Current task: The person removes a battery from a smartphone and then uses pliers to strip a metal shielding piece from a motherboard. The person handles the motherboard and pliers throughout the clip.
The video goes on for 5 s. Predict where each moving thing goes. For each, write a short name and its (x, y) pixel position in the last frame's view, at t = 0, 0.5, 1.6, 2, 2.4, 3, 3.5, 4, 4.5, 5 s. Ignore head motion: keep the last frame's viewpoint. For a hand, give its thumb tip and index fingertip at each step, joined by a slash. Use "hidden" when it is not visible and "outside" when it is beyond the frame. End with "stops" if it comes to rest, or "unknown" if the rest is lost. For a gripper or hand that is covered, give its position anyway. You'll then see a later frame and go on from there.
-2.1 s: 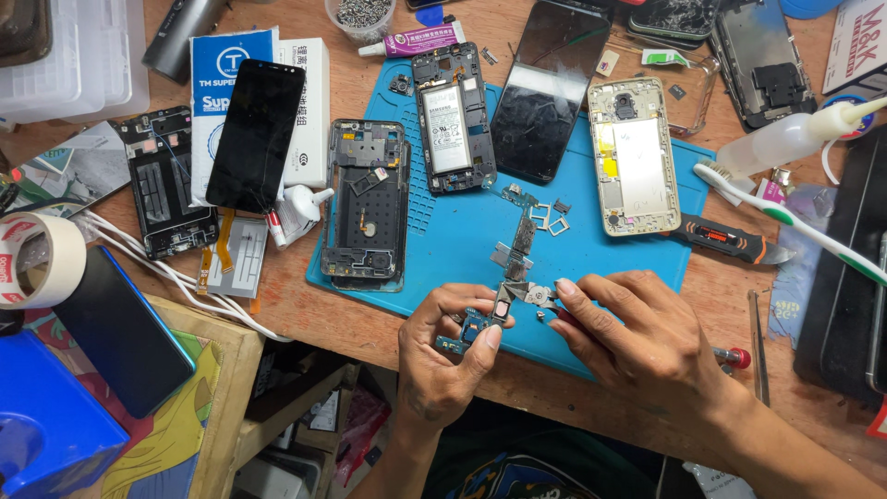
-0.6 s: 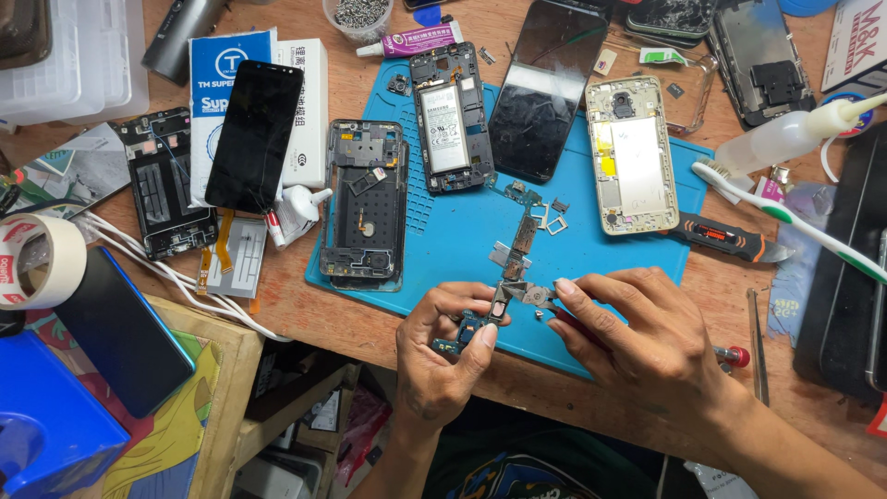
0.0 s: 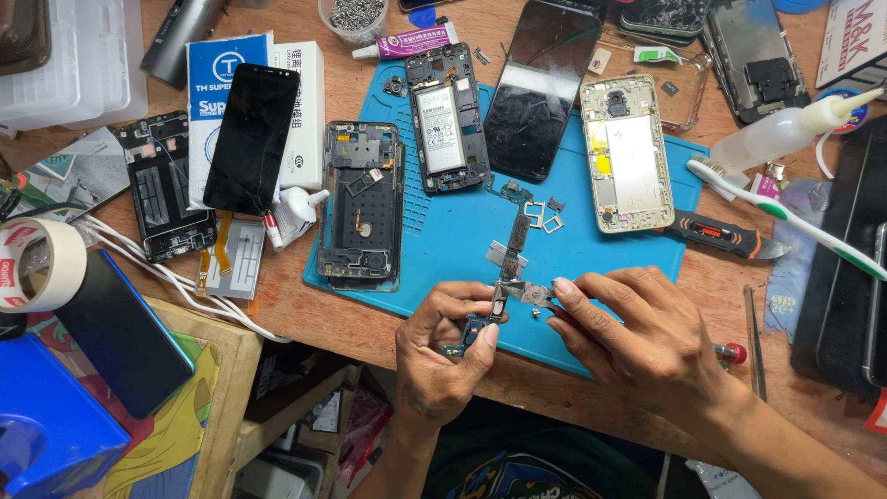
left hand: (492, 332)/(488, 312) (495, 331)/(488, 314) (489, 331)/(486, 313) (489, 330)/(486, 313) (490, 331)/(487, 314) (486, 330)/(483, 317) (483, 329)/(480, 318) (478, 326)/(475, 316) (490, 294)/(501, 281) (490, 295)/(501, 280)

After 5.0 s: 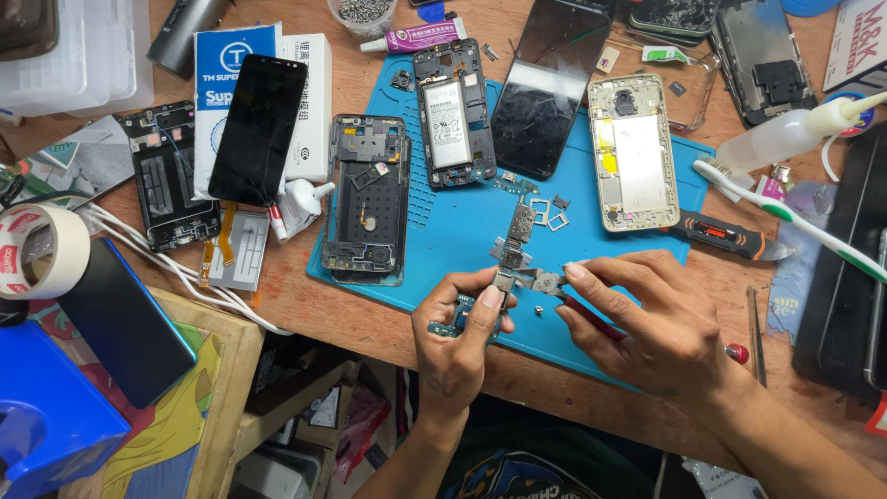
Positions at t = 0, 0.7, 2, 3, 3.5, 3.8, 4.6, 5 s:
red-handled cutting pliers: (575, 297) (568, 298) (573, 302) (555, 297) (572, 294) (568, 296) stops
right hand: (563, 306)/(571, 265) (555, 313)/(561, 270) (561, 313)/(566, 276) (543, 302)/(553, 269) (558, 307)/(568, 265) (555, 310)/(564, 268) (549, 310)/(556, 267) (549, 311)/(557, 268)

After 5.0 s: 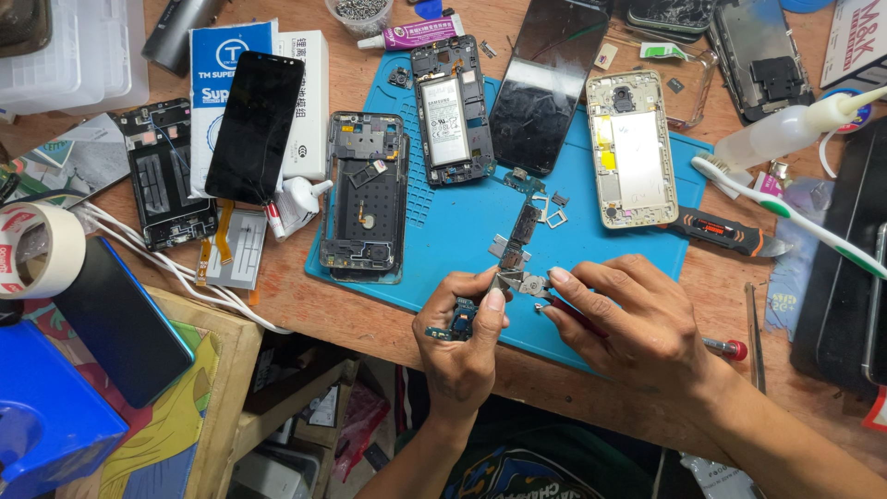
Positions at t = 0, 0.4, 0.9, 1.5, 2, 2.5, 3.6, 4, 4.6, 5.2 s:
long narrow phone motherboard: (510, 261) (512, 261) (505, 259) (504, 299) (503, 292) (502, 291) (457, 279) (560, 314) (505, 265) (494, 263)
red-handled cutting pliers: (561, 297) (560, 299) (557, 296) (564, 323) (562, 319) (563, 319) (601, 295) (675, 262) (606, 263) (569, 272)
left hand: (497, 294)/(501, 280) (490, 289)/(504, 282) (486, 292)/(501, 277) (514, 243)/(553, 256) (491, 227)/(547, 238) (489, 227)/(544, 236) (447, 250)/(458, 223) (530, 312)/(525, 257) (495, 263)/(523, 261) (493, 266)/(518, 247)
right hand: (549, 311)/(557, 268) (548, 311)/(555, 270) (545, 306)/(551, 269) (553, 329)/(553, 295) (550, 322)/(555, 292) (550, 321)/(557, 292) (579, 330)/(568, 277) (647, 286)/(626, 261) (581, 277)/(608, 230) (553, 288)/(563, 249)

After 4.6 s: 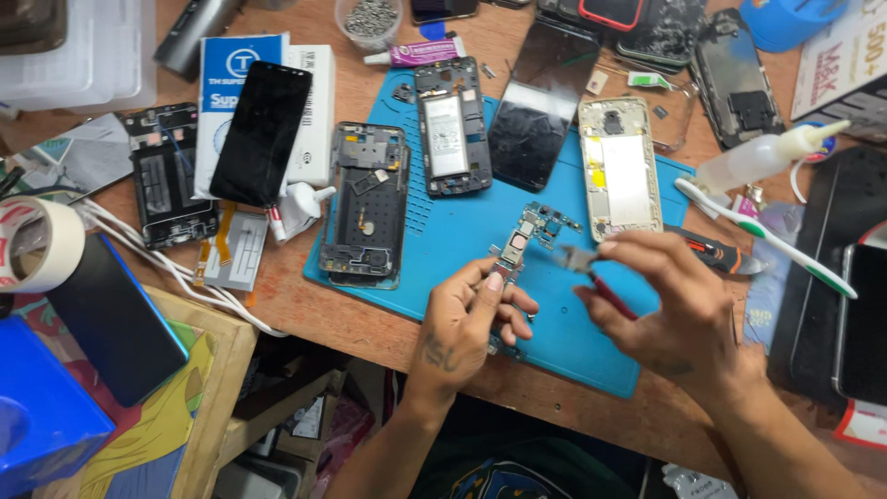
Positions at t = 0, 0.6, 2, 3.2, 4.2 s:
red-handled cutting pliers: (603, 273) (567, 281) (566, 277) (567, 281) (581, 280)
left hand: (496, 273)/(522, 271) (494, 275)/(518, 258) (491, 273)/(514, 251) (490, 256)/(524, 273) (510, 263)/(530, 252)
right hand: (579, 287)/(605, 241) (552, 297)/(562, 258) (550, 290)/(559, 262) (558, 292)/(565, 263) (576, 300)/(573, 266)

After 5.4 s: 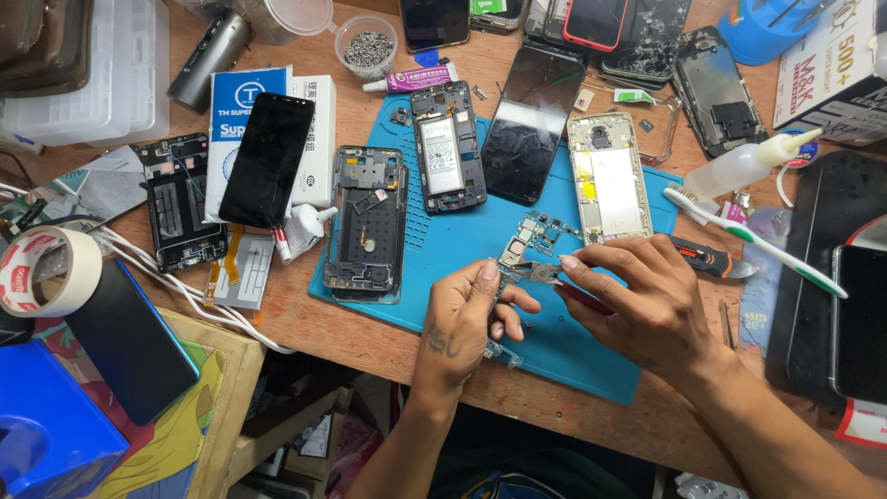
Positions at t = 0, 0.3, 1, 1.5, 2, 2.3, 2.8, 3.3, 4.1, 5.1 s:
left hand: (489, 259)/(519, 291) (491, 260)/(520, 291) (495, 262)/(528, 272) (487, 259)/(521, 252) (489, 262)/(520, 249) (490, 263)/(520, 248) (492, 264)/(516, 242) stops
right hand: (563, 292)/(565, 264) (563, 291)/(566, 265) (563, 297)/(566, 267) (572, 290)/(579, 256) (560, 289)/(564, 262) (561, 289)/(564, 262) (560, 289)/(565, 261) (573, 285)/(583, 254) (558, 292)/(562, 260) (557, 295)/(564, 270)

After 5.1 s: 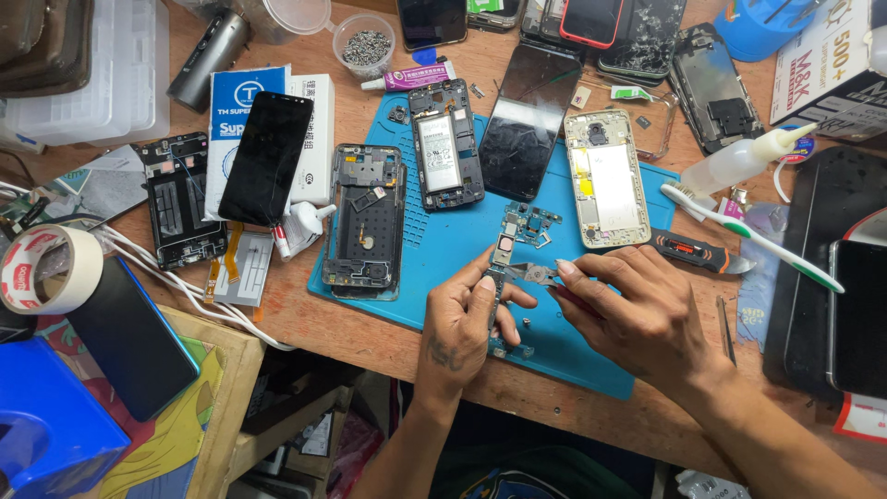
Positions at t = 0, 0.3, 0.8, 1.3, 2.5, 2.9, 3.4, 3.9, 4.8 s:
left hand: (490, 275)/(509, 243) (490, 278)/(512, 244) (495, 285)/(521, 256) (494, 281)/(520, 251) (497, 281)/(520, 248) (501, 286)/(525, 255) (502, 285)/(526, 255) (493, 276)/(516, 247) (497, 280)/(516, 247)
right hand: (555, 295)/(562, 270) (562, 298)/(564, 270) (574, 311)/(570, 277) (570, 304)/(576, 268) (564, 305)/(561, 274) (569, 313)/(564, 279) (572, 309)/(574, 284) (564, 303)/(573, 264) (563, 302)/(562, 266)

